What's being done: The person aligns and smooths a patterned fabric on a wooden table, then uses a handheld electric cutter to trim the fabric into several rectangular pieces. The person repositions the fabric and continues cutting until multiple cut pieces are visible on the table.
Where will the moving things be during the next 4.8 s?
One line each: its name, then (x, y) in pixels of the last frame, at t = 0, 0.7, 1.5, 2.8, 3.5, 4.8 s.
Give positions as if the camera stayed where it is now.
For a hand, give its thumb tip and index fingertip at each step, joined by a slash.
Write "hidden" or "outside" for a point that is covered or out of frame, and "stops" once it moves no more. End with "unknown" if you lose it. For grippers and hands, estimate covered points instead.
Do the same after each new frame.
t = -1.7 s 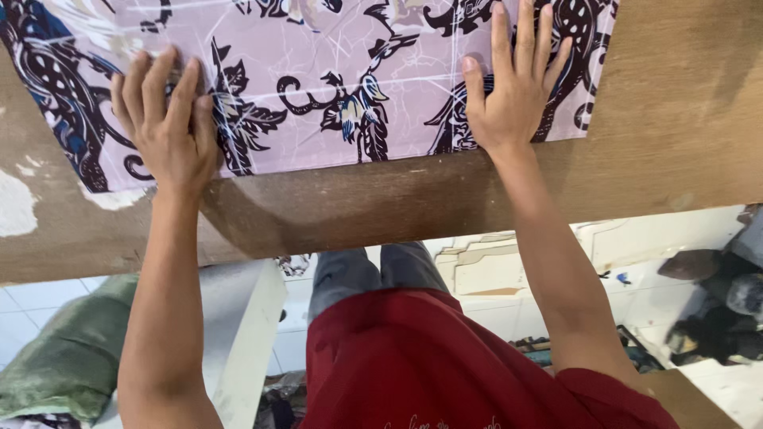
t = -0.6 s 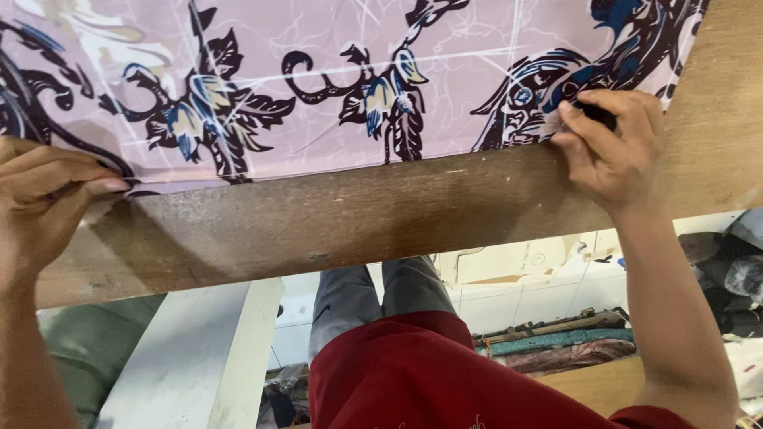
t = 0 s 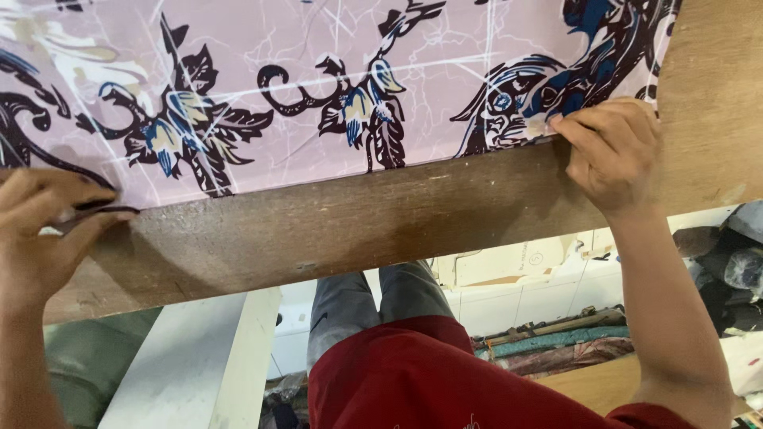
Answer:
pink patterned fabric stack: (322, 72) (322, 76) (318, 80) (318, 73) (306, 77) (317, 75)
left hand: (114, 218)/(101, 201) (76, 183)/(70, 193) (97, 206)/(101, 202) (122, 212)/(94, 201) (115, 190)/(107, 187) (67, 191)/(60, 201)
right hand: (574, 119)/(558, 121) (557, 124)/(557, 120) (575, 117)/(565, 120) (578, 120)/(573, 118) (578, 121)/(583, 119) (536, 132)/(555, 128)

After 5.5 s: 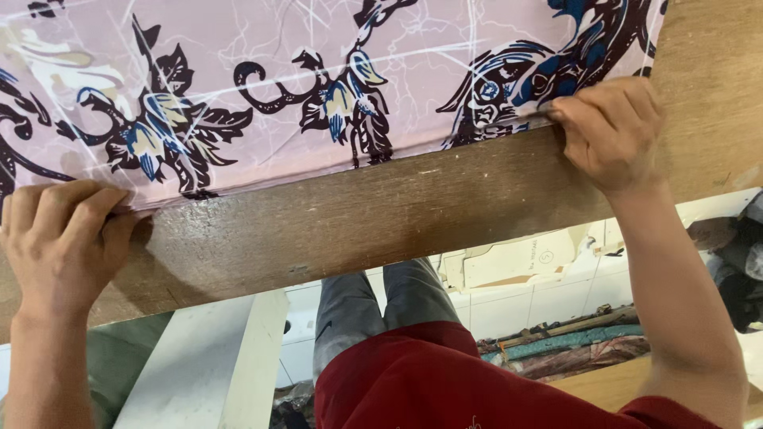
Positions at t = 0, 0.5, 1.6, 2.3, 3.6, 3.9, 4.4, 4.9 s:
pink patterned fabric stack: (310, 72) (317, 72) (299, 78) (293, 78) (316, 78) (310, 80) stops
left hand: (122, 201)/(114, 199) (92, 219)/(97, 212) (98, 208)/(96, 207) (107, 200)/(107, 203) (67, 222)/(80, 212) (96, 220)/(100, 212) (105, 205)/(89, 211) (116, 213)/(95, 215)
right hand: (553, 108)/(560, 105) (607, 95)/(585, 102) (609, 111)/(586, 104) (616, 106)/(601, 105) (660, 84)/(634, 90) (599, 108)/(582, 106) (597, 109)/(581, 110) (569, 95)/(590, 104)

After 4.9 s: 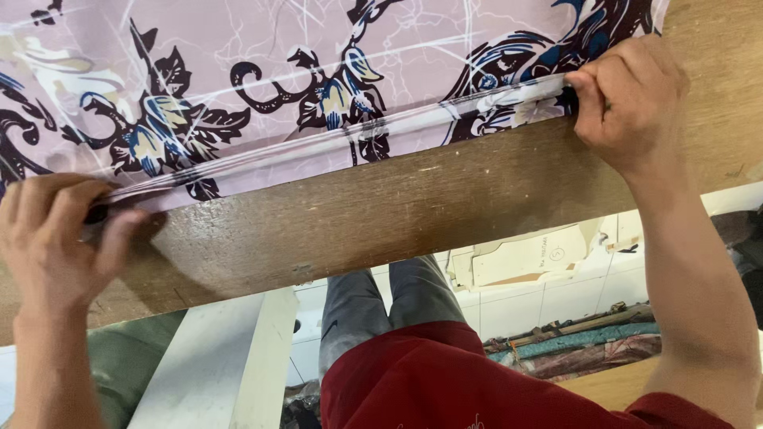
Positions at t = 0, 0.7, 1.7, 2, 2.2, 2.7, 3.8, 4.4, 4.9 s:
left hand: (116, 201)/(96, 203) (89, 213)/(105, 206) (66, 193)/(60, 187) (57, 187)/(47, 177) (71, 183)/(54, 178) (84, 210)/(94, 204) (109, 226)/(92, 205) (81, 195)/(72, 206) (77, 221)/(94, 211)
right hand: (570, 80)/(592, 90) (593, 104)/(575, 103) (557, 94)/(576, 92) (540, 126)/(576, 103) (555, 85)/(576, 88) (569, 101)/(587, 94) (599, 101)/(583, 105) (551, 96)/(574, 100) (616, 105)/(614, 106)

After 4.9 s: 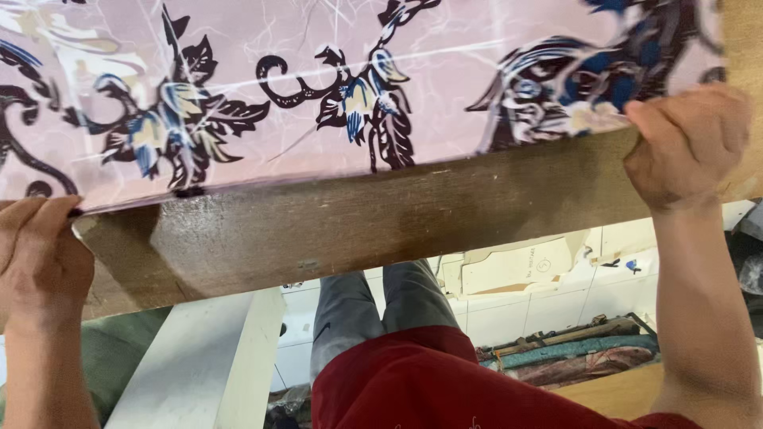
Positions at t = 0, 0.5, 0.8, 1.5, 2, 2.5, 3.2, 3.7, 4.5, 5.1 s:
pink patterned fabric stack: (328, 72) (328, 66) (332, 67) (332, 59) (323, 68) (321, 68) (316, 66) (309, 67) (305, 64) (304, 58)
left hand: (75, 209)/(94, 200) (109, 201)/(101, 193) (90, 187)/(89, 194) (80, 206)/(100, 197) (127, 203)/(112, 196) (102, 189)/(99, 193) (106, 200)/(111, 200) (116, 221)/(126, 219) (130, 221)/(142, 215) (114, 219)/(129, 207)
right hand: (626, 110)/(623, 111) (613, 108)/(590, 107) (592, 110)/(589, 107) (608, 104)/(608, 103) (601, 108)/(585, 105) (540, 137)/(566, 109) (578, 107)/(576, 101) (586, 113)/(570, 111) (589, 127)/(575, 125) (593, 136)/(572, 128)

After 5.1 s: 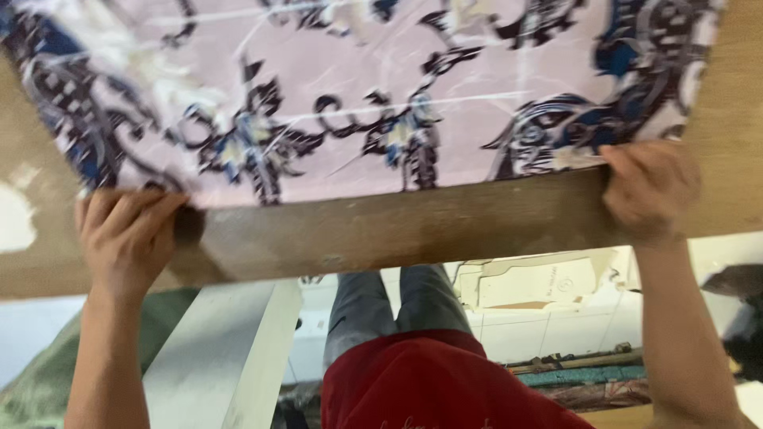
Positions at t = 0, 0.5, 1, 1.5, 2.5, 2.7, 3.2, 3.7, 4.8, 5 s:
pink patterned fabric stack: (352, 72) (366, 70) (356, 88) (358, 90) (364, 60) (394, 145) outside outside (353, 51) (354, 56)
left hand: (164, 206)/(179, 197) (198, 221)/(203, 208) (168, 225)/(171, 215) (167, 205)/(161, 204) (139, 226)/(146, 222) (85, 288)/(97, 281) outside (64, 122)/(99, 116) (182, 129)/(129, 99) (184, 122)/(133, 90)
right hand: (625, 163)/(604, 154) (628, 158)/(611, 158) (654, 175)/(633, 168) (588, 179)/(606, 165) (681, 177)/(667, 164) (755, 236)/(744, 218) outside outside (592, 69)/(656, 20) (590, 69)/(653, 21)

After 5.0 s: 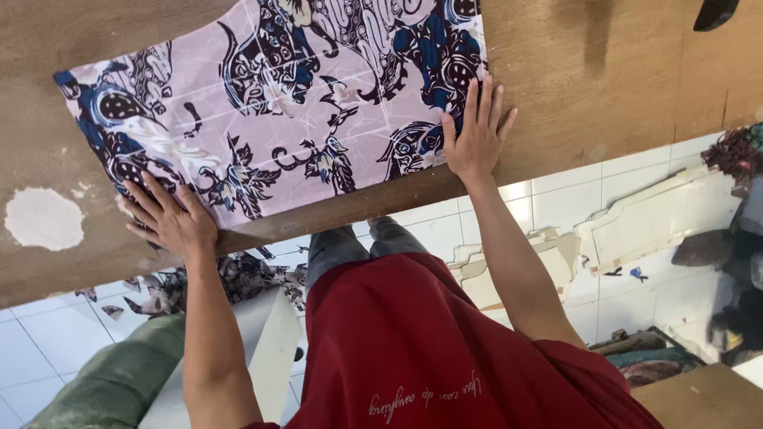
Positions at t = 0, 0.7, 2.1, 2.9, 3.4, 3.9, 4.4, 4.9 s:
pink patterned fabric stack: (298, 113) (316, 113) (321, 110) (307, 121) (293, 125) stops
handheld electric fabric cutter: (717, 11) (717, 11) (717, 11) (717, 11) (717, 11) outside outside (733, 63)
left hand: (181, 186)/(144, 170) (333, 53)/(322, 8) (231, 184)/(202, 161) (165, 121)/(129, 90) (347, 145)/(330, 120) (474, 157)/(470, 121) (469, 154)/(465, 118) (465, 145)/(462, 109)
right hand: (446, 112)/(477, 79) (356, 54)/(365, 3) (406, 134)/(434, 97) (423, 144)/(449, 110) (685, 62)/outside outside (695, 83)/(704, 81) (643, 120)/(643, 125)

